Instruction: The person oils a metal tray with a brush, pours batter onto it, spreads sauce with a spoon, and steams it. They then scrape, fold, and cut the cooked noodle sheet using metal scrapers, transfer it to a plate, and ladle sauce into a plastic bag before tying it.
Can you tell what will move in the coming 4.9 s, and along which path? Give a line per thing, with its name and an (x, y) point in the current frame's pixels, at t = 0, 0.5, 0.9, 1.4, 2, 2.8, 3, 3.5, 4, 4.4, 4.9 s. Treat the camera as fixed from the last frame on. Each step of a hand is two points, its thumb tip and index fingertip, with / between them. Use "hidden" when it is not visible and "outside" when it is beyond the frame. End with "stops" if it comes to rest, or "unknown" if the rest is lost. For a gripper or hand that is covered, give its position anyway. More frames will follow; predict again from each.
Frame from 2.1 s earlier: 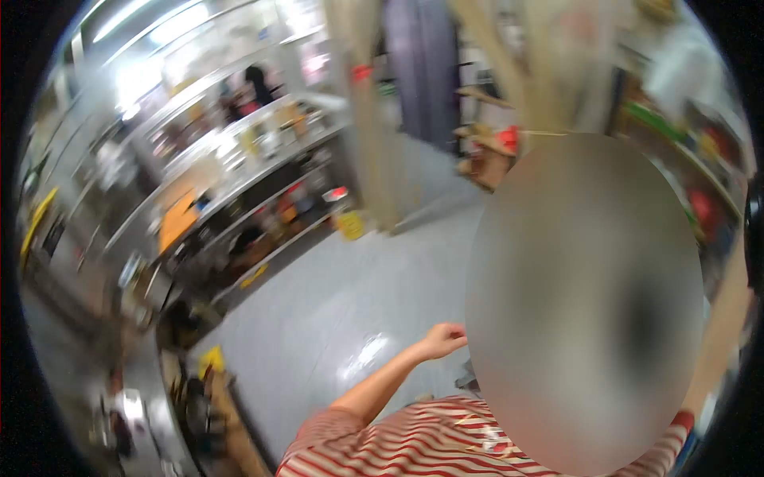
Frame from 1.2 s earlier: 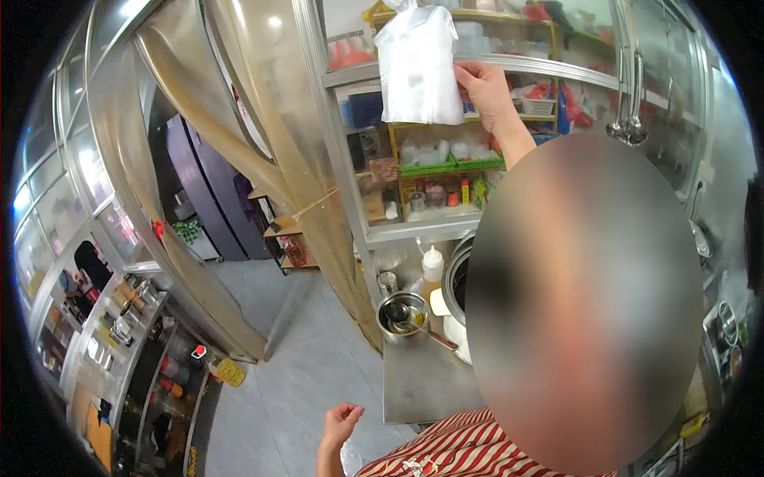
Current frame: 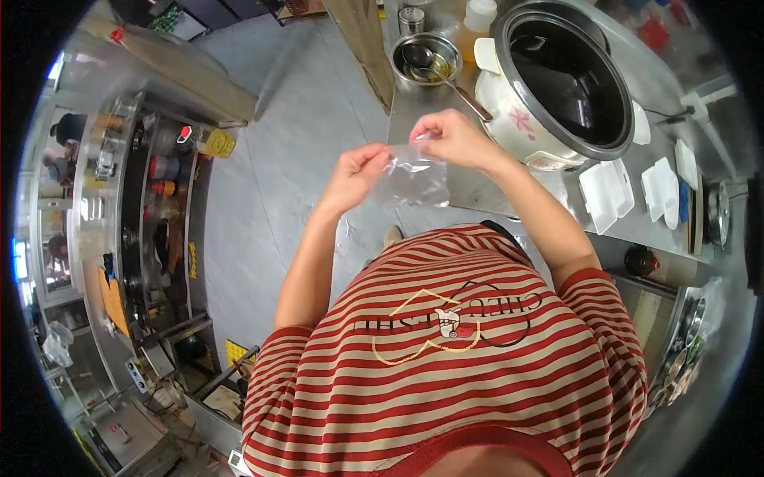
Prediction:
small clear plastic bag: (414, 174) (414, 156) (396, 166) (398, 164) (398, 166) (409, 167) (431, 165) (449, 166) (446, 174) (440, 166) (441, 165)
metal ladle with brown handle: (450, 82) (450, 82) (450, 82) (450, 82) (450, 82) (450, 82) (450, 82) (450, 82) (450, 82) (450, 81) (536, 44)
left hand: (388, 157)/(395, 158) (396, 151)/(395, 137) (375, 145)/(378, 148) (376, 156)/(381, 159) (366, 162)/(364, 154) (377, 162)/(374, 166) (405, 148)/(397, 149) (425, 151)/(416, 150) (416, 159)/(406, 155) (417, 169)/(410, 160) (415, 163)/(406, 155)
right hand: (419, 141)/(419, 130) (419, 151)/(413, 138) (424, 156)/(416, 142) (421, 143)/(423, 136) (423, 156)/(425, 149) (454, 148)/(449, 146) (458, 171)/(450, 160) (464, 174)/(464, 158) (468, 141)/(470, 135) (464, 93)/(466, 91) (590, 105)/(586, 88)

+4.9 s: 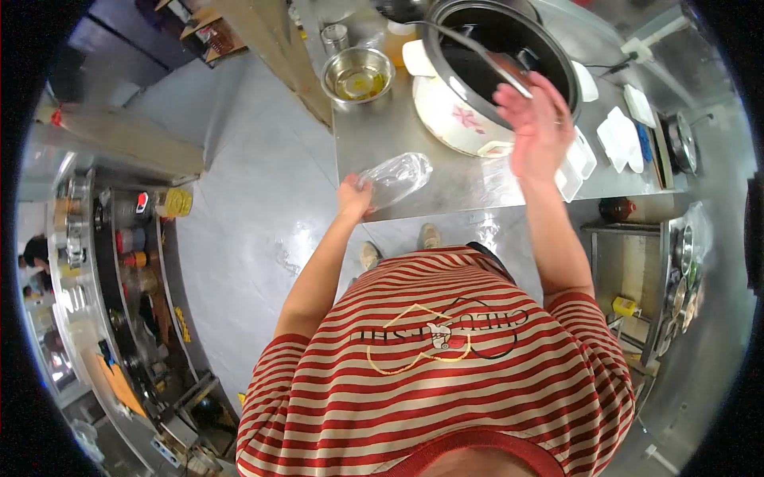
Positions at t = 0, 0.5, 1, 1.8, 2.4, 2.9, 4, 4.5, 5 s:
metal ladle with brown handle: (466, 42) (529, 103) (541, 98) (569, 107) (462, 180) (421, 199) (540, 101) (593, 109) (517, 140)
left hand: (370, 183)/(359, 177) (373, 182)/(366, 177) (373, 183)/(364, 179) (371, 177)/(366, 175) (369, 171)/(364, 172) (362, 162)/(367, 167) (358, 167)/(352, 169) (363, 173)/(355, 172) (361, 179)/(354, 178)
right hand: (535, 92)/(527, 75) (560, 139)/(559, 123) (559, 109)/(555, 100) (631, 145)/(622, 133) (525, 184)/(516, 176) (454, 238)/(447, 231) (563, 111)/(559, 101) (650, 144)/(642, 131) (605, 165)/(592, 151)

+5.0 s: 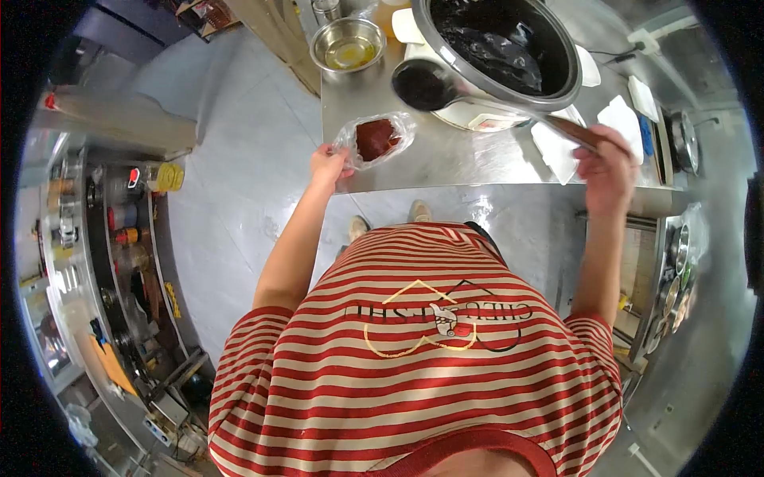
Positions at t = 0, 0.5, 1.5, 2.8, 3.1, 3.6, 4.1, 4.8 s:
small clear plastic bag: (376, 140) (376, 140) (375, 141) (266, 89) (242, 176) (162, 306) (111, 318) (67, 273)
metal ladle with brown handle: (507, 107) (413, 166) (381, 68) stops
left hand: (346, 148)/(340, 147) (342, 147)/(339, 149) (338, 139)/(340, 141) (242, 72)/(248, 66) (227, 159)/(230, 159) (157, 316)/(160, 303) (106, 316)/(101, 311) (61, 271)/(61, 269)
right hand: (603, 141)/(590, 125) (464, 208)/(454, 202) (399, 119)/(405, 117) (262, 67)/(252, 74) (245, 153)/(249, 155) (147, 297)/(144, 293) (108, 314)/(104, 308) (70, 267)/(70, 268)

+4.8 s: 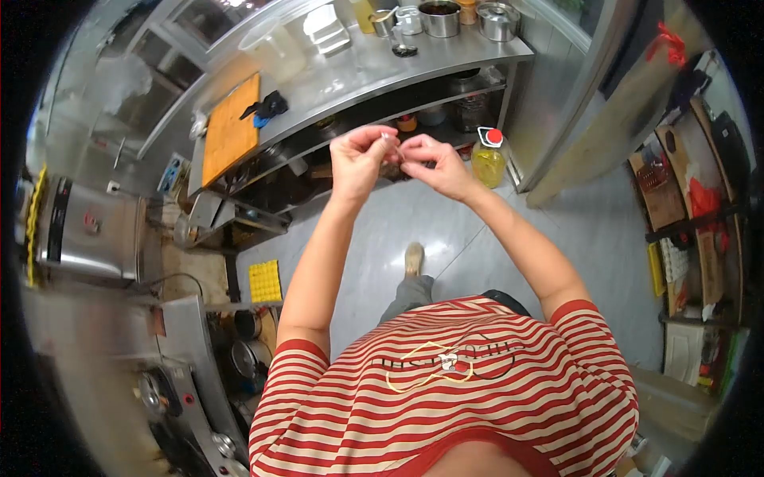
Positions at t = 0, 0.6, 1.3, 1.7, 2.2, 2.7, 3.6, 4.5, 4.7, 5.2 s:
small clear plastic bag: (390, 157) (365, 55) (381, 53) (383, 59) hidden hidden hidden hidden hidden hidden
clear plastic bag: hidden hidden hidden hidden hidden hidden (644, 461) outside outside hidden
left hand: (390, 135)/(394, 131) (365, 37)/(367, 35) (375, 43)/(376, 40) (383, 82)/(377, 78) (599, 306)/(601, 303) (626, 467)/(626, 465) (633, 464)/(637, 461) unknown
right hand: (406, 168)/(400, 158) (372, 57)/(371, 57) (440, 73)/(442, 77) (532, 257)/(530, 259) (530, 448)/(530, 446) outside outside unknown

